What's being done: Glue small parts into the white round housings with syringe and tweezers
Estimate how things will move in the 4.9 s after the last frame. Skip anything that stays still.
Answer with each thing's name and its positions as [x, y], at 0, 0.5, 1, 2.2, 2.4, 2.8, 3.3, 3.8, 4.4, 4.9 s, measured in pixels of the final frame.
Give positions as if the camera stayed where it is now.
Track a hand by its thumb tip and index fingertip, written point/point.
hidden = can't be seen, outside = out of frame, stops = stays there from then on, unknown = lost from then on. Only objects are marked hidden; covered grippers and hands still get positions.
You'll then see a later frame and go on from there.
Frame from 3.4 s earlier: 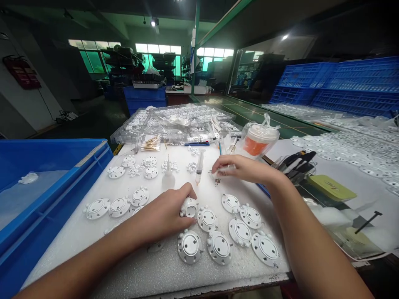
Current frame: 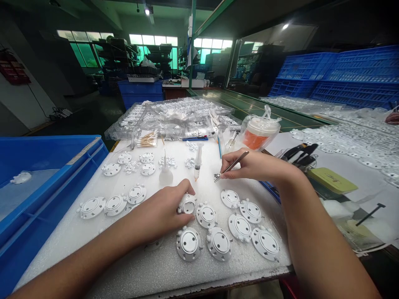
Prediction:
metal tweezers: [233, 165] [225, 172] [218, 177] [215, 166] [220, 164] [216, 166] [214, 167] [215, 167] [209, 169] [207, 168]
white round housing: [188, 205] [185, 204] [186, 206] [175, 180] [175, 177] [174, 178] [173, 178] [173, 179] [174, 181] [175, 177]
left hand: [196, 215]/[193, 199] [193, 218]/[190, 199] [194, 217]/[189, 200] [195, 187]/[185, 172] [196, 182]/[191, 166] [183, 163]/[194, 162] [185, 167]/[194, 163] [182, 163]/[194, 161] [186, 170]/[190, 167] [192, 180]/[191, 165]
right hand: [222, 178]/[227, 177] [212, 189]/[213, 184] [203, 195]/[203, 190] [189, 176]/[196, 165] [189, 179]/[201, 163] [188, 180]/[200, 168] [187, 180]/[201, 168] [189, 179]/[202, 169] [186, 182]/[200, 174] [187, 174]/[199, 173]

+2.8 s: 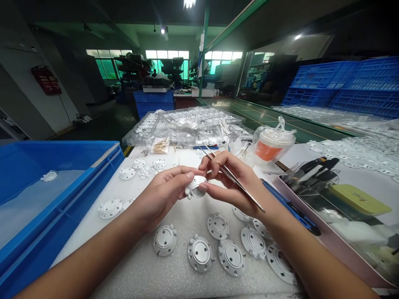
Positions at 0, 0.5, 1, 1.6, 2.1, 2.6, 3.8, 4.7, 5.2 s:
metal tweezers: [233, 178] [231, 179] [232, 179] [226, 180] [223, 179] [227, 191] [200, 188] [207, 197] [207, 197]
white round housing: [196, 187] [196, 186] [196, 187] [195, 189] [195, 185] [168, 198] [171, 189] stops
white round housing: [150, 200] [150, 200] [150, 200] [150, 200] [150, 200] [150, 200] [150, 200] [149, 195] [189, 224]
left hand: [198, 172]/[208, 172] [199, 176]/[208, 172] [197, 172]/[208, 171] [200, 179]/[203, 176] [206, 189]/[205, 174] [174, 206]/[175, 192] [168, 193]/[161, 181] [153, 203]/[148, 191] [197, 241]/[192, 215]
right hand: [203, 189]/[215, 178] [202, 189]/[215, 179] [203, 188]/[216, 179] [200, 191]/[214, 184] [201, 183]/[213, 183] [205, 181]/[208, 182] [191, 197]/[193, 201] [212, 163]/[220, 160] [206, 168]/[207, 171]

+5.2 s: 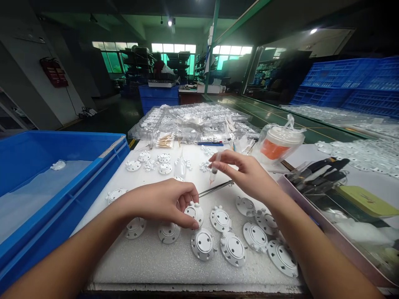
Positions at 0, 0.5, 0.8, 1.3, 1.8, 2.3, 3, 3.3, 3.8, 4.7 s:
metal tweezers: [215, 189] [215, 189] [215, 189] [215, 189] [215, 189] [215, 189] [215, 189] [215, 189] [215, 189] [224, 185]
glue syringe with orange tip: [216, 165] [244, 169] [243, 173] [242, 173] [241, 173] [242, 173] [251, 173] [282, 143] [235, 153] [234, 165]
white round housing: [193, 215] [204, 212] [205, 212] [205, 211] [205, 211] [205, 211] [206, 212] [206, 212] [206, 213] [208, 215]
left hand: [201, 231]/[196, 208] [215, 222]/[209, 205] [215, 224]/[209, 205] [216, 225]/[209, 206] [216, 223]/[209, 206] [216, 223]/[209, 206] [219, 223]/[209, 207] [218, 225]/[207, 205] [220, 229]/[209, 206] [217, 234]/[209, 209]
right hand: [212, 162]/[213, 166] [298, 123]/[265, 168] [266, 135]/[259, 175] [256, 140]/[256, 176] [255, 140]/[254, 176] [256, 139]/[257, 177] [269, 137]/[259, 192] [316, 133]/[271, 147] [225, 154]/[232, 153] [224, 173]/[233, 180]

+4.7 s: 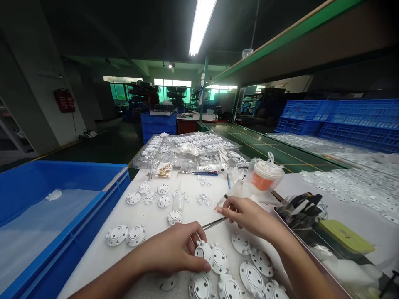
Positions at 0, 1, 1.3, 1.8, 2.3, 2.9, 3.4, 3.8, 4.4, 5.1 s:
metal tweezers: [217, 222] [231, 186] [226, 196] [241, 200] [244, 195] [245, 216] [253, 225] stops
white round housing: [203, 254] [203, 256] [203, 259] [205, 260] [214, 228] [210, 230] [211, 235] stops
left hand: [212, 276]/[205, 247] [213, 279]/[205, 248] [213, 277]/[206, 247] [215, 275]/[209, 251] [224, 242]/[213, 223] [221, 232]/[210, 227] [219, 239]/[209, 229] stops
right hand: [217, 207]/[226, 214] [226, 185]/[220, 180] [221, 192]/[212, 185] [230, 200]/[227, 197] [234, 197]/[225, 190] [235, 215]/[236, 211] [240, 222]/[245, 225] stops

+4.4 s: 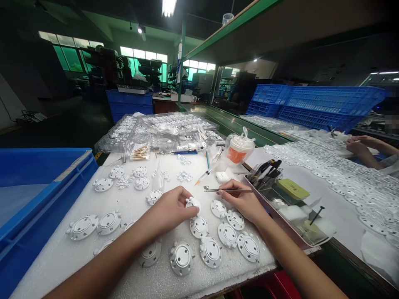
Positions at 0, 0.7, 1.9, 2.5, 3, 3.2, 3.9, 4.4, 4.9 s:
metal tweezers: [229, 190] [229, 190] [208, 180] [205, 183] [207, 180] [213, 170] [203, 178] stops
white round housing: [193, 206] [193, 207] [173, 194] [173, 194] [173, 194] [180, 184] [189, 189] stops
left hand: [199, 209]/[191, 200] [199, 209]/[192, 201] [180, 192]/[176, 187] [179, 193]/[176, 188] [179, 194]/[176, 188] [186, 186]/[180, 180] [196, 196]/[189, 186] stops
right hand: [218, 191]/[221, 193] [217, 190]/[221, 194] [196, 182]/[200, 184] [194, 186]/[198, 187] [197, 182]/[202, 182] [206, 165]/[199, 167] [192, 185]/[191, 178] stops

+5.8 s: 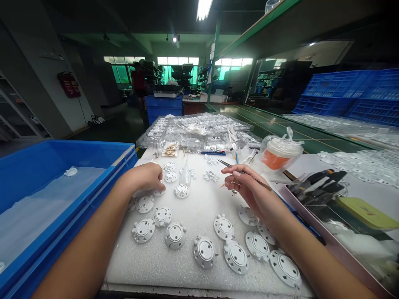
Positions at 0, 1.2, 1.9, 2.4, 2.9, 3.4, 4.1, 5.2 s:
metal tweezers: [244, 175] [226, 187] [229, 187] stops
glue syringe with orange tip: [247, 165] [247, 165] [251, 167] [252, 170] [252, 166] [340, 150] [287, 168] [271, 173]
white round housing: [163, 217] [188, 198] [199, 187] [196, 176] [200, 178] [204, 187] [217, 199] [218, 201]
left hand: [166, 190]/[160, 184] [193, 211]/[198, 194] [206, 193]/[203, 180] [199, 167]/[200, 171] [199, 166]/[206, 171] [205, 177]/[208, 180] [223, 186]/[225, 195] [224, 188]/[224, 197]
right hand: [234, 172]/[229, 173] [216, 186]/[220, 195] [251, 180]/[242, 177] [245, 177]/[248, 178] [236, 177]/[230, 182] [391, 128]/[329, 131] [344, 139]/[282, 181] [312, 142]/[277, 179]

